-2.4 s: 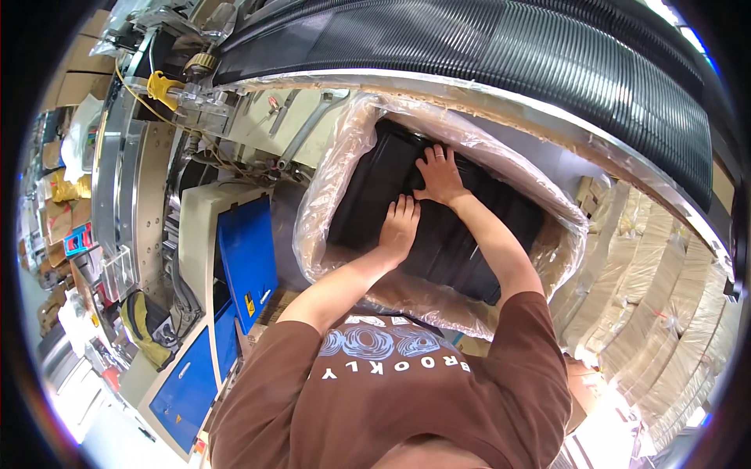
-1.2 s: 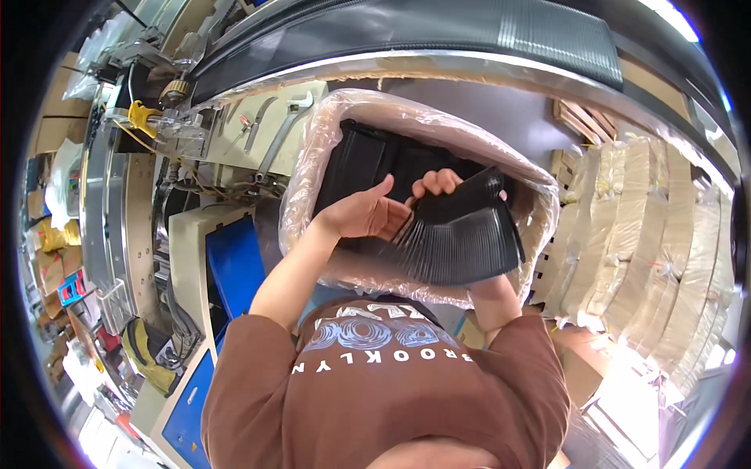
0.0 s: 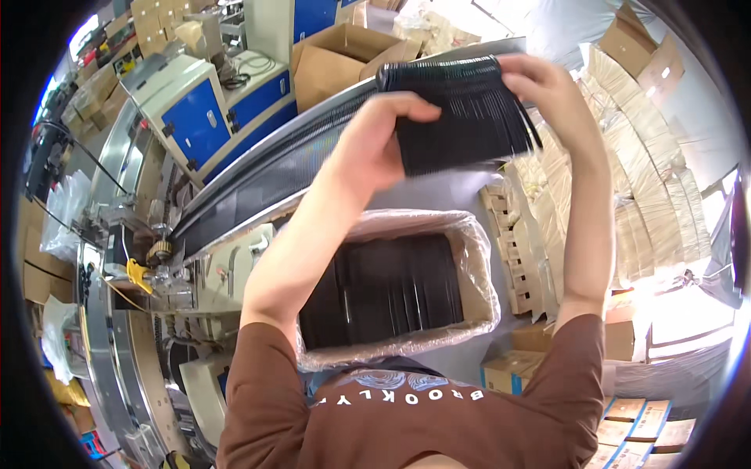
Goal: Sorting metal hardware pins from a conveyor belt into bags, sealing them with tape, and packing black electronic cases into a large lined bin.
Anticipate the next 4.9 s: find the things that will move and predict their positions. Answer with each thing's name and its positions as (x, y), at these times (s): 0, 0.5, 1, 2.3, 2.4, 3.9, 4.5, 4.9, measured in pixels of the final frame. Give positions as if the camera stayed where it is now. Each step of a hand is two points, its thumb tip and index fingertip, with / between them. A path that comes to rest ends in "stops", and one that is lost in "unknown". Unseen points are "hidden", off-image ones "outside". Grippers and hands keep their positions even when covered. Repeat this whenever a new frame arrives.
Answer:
stack of black plastic spoons: (458, 115) (446, 97) hidden hidden hidden hidden hidden hidden
thin bunch of black plastic spoons: hidden hidden hidden hidden hidden (379, 318) (331, 318) (333, 299)
left hand: (435, 116)/(460, 103) (414, 70)/(430, 68) (357, 264)/(355, 254) (360, 253)/(357, 249) (361, 253)/(357, 248) (375, 304)/(389, 310) (339, 318)/(347, 320) (333, 302)/(333, 297)
right hand: (506, 83)/(496, 71) (427, 91)/(446, 62) (464, 119)/(486, 103) (392, 263)/(395, 249) (392, 265)/(395, 251) (367, 290)/(361, 290) (330, 251)/(338, 249) (354, 268)/(350, 265)

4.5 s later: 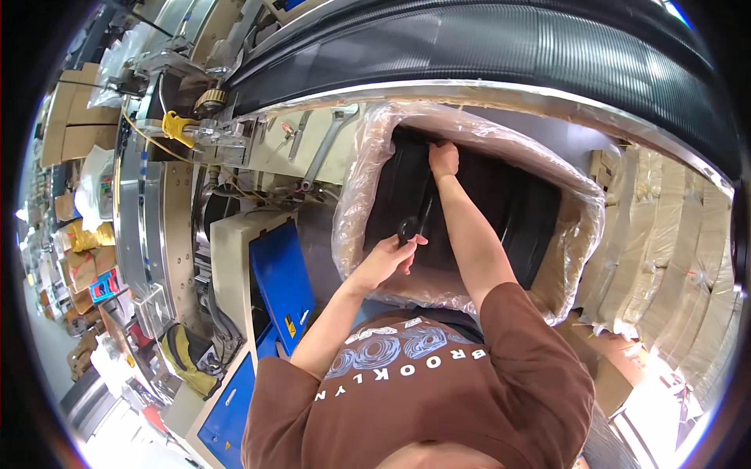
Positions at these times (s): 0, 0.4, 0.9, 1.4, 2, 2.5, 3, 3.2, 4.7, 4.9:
thin bunch of black plastic spoons: (407, 237) (420, 217) (428, 229) hidden hidden hidden hidden hidden hidden hidden
stack of black plastic spoons: hidden hidden hidden hidden (458, 243) (495, 279) (509, 303) (537, 290) hidden hidden
left hand: (417, 242)/(424, 245) (419, 222)/(420, 212) (427, 261)/(425, 255) (430, 260)/(427, 248) (425, 259)/(424, 253) (459, 260)/(464, 260) (484, 296)/(505, 285) (514, 288)/(538, 271) (536, 230)/(561, 213) (426, 302)/(411, 266)
right hand: (432, 144)/(440, 146) (457, 185)/(455, 180) (438, 224)/(441, 186) (430, 226)/(438, 185) (448, 218)/(463, 189) (553, 279)/(481, 230) (571, 297)/(513, 236) (596, 292)/(586, 257) (636, 206)/(645, 190) (439, 242)/(444, 208)

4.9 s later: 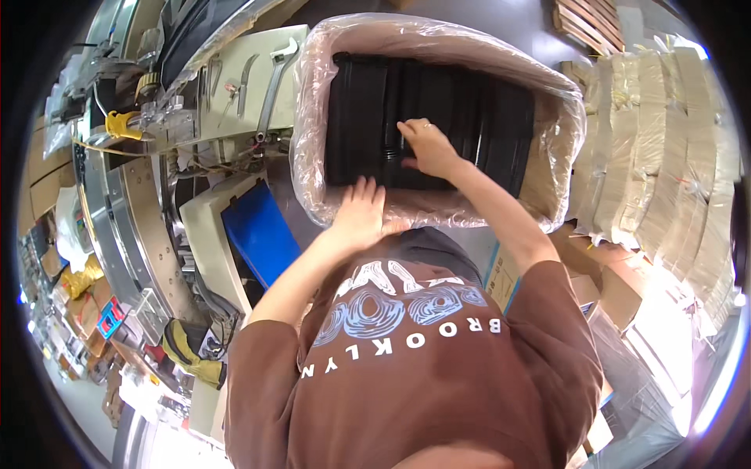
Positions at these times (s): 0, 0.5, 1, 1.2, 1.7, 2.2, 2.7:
stack of black plastic spoons: hidden hidden (450, 157) (486, 123) hidden hidden hidden
left hand: (405, 224)/(382, 191) (391, 242)/(379, 212) (426, 151)/(451, 138) (479, 112)/(500, 104) unknown
right hand: (406, 160)/(402, 123) (391, 181)/(388, 146) (486, 116)/(398, 104) (529, 88)/(521, 75) unknown

